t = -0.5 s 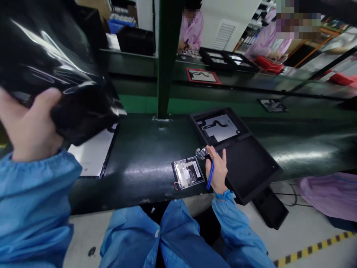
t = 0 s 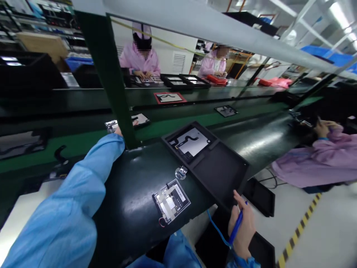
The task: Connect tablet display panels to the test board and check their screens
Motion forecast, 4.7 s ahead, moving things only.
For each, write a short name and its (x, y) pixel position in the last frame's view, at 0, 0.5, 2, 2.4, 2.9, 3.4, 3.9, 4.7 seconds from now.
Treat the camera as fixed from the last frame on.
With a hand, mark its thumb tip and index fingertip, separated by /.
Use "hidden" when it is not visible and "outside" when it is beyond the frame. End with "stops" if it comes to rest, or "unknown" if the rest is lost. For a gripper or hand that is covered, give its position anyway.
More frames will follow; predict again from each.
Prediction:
tablet display panel: (190, 142) (190, 142) (124, 206) (127, 202) (129, 199) (123, 207) stops
blue pen: (237, 226) (238, 204) (165, 229) (146, 223) (152, 196) (131, 195) (159, 206) (172, 201)
right hand: (234, 206)/(233, 196) (231, 194)/(247, 188) (135, 223)/(144, 224) (127, 228)/(136, 233) (133, 194)/(133, 192) (112, 200)/(124, 189) (137, 220)/(152, 203) (160, 195)/(160, 192)

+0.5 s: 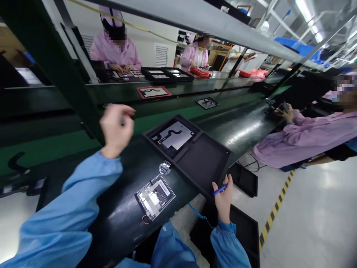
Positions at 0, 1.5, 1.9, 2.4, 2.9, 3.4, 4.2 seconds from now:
tablet display panel: (173, 137) (101, 210) (107, 205) (110, 201) (101, 211) stops
blue pen: (220, 189) (144, 226) (127, 223) (130, 194) (107, 197) (135, 204) (155, 196)
left hand: (127, 116)/(133, 109) (73, 246)/(55, 229) (79, 237)/(73, 218) (103, 224)/(98, 211) (93, 230)/(88, 217) (123, 224)/(121, 212) (129, 213)/(130, 211)
right hand: (214, 181)/(229, 174) (112, 225)/(123, 224) (106, 232)/(116, 235) (109, 195)/(110, 194) (83, 206)/(98, 192) (111, 222)/(129, 202) (143, 192)/(142, 189)

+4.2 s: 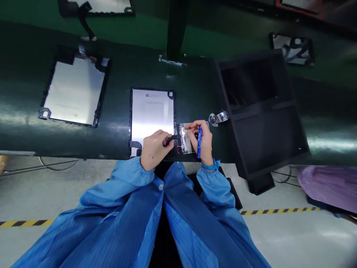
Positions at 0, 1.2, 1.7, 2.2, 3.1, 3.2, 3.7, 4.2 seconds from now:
tablet display panel: (152, 121) (152, 121) (153, 126) (181, 121) (127, 124) (128, 125) (136, 128) (149, 124)
blue pen: (199, 142) (198, 139) (190, 150) (218, 146) (205, 143) (206, 142) (206, 140) (188, 151)
test circuit board: (192, 138) (191, 138) (199, 138) (200, 144) (192, 139) stops
left hand: (170, 140)/(172, 139) (172, 141)/(172, 141) (134, 148)/(124, 123) (146, 130)/(166, 134) (93, 116)/(107, 111) (92, 117)/(105, 114) (101, 120)/(112, 117) (113, 117)/(134, 116)
right hand: (189, 131)/(191, 128) (183, 136)/(185, 129) (172, 154)/(177, 123) (198, 143)/(209, 106) (201, 129)/(197, 129) (201, 130)/(197, 131) (202, 128)/(200, 131) (171, 141)/(193, 107)

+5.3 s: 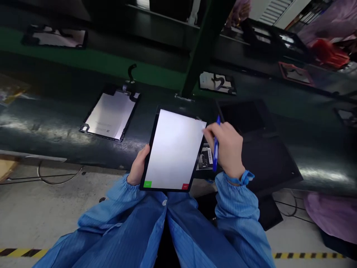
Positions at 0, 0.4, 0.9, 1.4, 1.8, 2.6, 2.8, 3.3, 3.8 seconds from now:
tablet display panel: hidden (175, 150) (177, 155) (175, 157) (173, 157) (181, 156) (177, 153) (171, 148) (156, 142)
blue pen: (216, 145) (235, 183) (219, 150) (221, 134) (215, 129) (226, 127) (237, 133) (185, 161) (211, 165)
test circuit board: (205, 158) (205, 158) (205, 158) (205, 158) (205, 158) (205, 158) (205, 158) (205, 158) (198, 156)
right hand: (204, 132)/(207, 138) (211, 168)/(213, 171) (196, 139)/(201, 146) (205, 129)/(210, 106) (208, 114)/(200, 106) (221, 115)/(210, 109) (234, 117)/(222, 113) (169, 161)/(167, 147) (201, 154)/(198, 151)

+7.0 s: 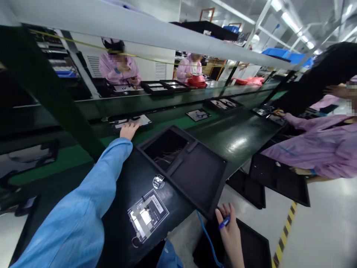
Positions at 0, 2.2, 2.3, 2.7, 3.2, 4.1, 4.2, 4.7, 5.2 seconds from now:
blue pen: (224, 223) (190, 228) (154, 237) (108, 242) (114, 236) (126, 233) (130, 231) (149, 215) (148, 215)
test circuit board: (148, 215) (148, 215) (148, 215) (148, 215) (148, 215) (148, 215) (148, 215) (138, 214) (136, 215)
right hand: (217, 209)/(229, 201) (182, 211)/(176, 204) (138, 222)/(140, 218) (75, 257)/(90, 258) (85, 244)/(96, 248) (100, 227)/(120, 216) (104, 225)/(123, 215) (132, 205)/(140, 204) (133, 205)/(140, 204)

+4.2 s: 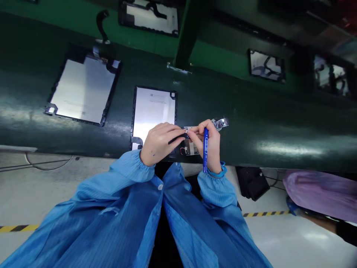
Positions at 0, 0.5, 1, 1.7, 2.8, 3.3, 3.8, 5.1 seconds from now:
tablet display panel: (154, 118) (154, 118) (154, 118) (154, 118) (180, 117) (161, 121) (145, 120) (163, 124)
blue pen: (205, 150) (204, 148) (204, 148) (195, 149) (223, 146) (208, 145) (207, 150) (195, 152)
test circuit board: (193, 145) (193, 140) (194, 140) (195, 140) (203, 141) (203, 141) (195, 140) (208, 140)
left hand: (184, 135)/(185, 133) (179, 139)/(179, 140) (177, 141)/(178, 140) (178, 141)/(178, 142) (159, 125)/(175, 123) (136, 114)/(150, 119) (126, 119)/(126, 117) (130, 122)/(145, 120)
right hand: (187, 130)/(199, 134) (195, 131)/(200, 135) (195, 131)/(200, 135) (186, 136)/(190, 137) (208, 125)/(202, 110) (192, 125)/(189, 113) (205, 134)/(200, 139) (175, 140)/(206, 112)

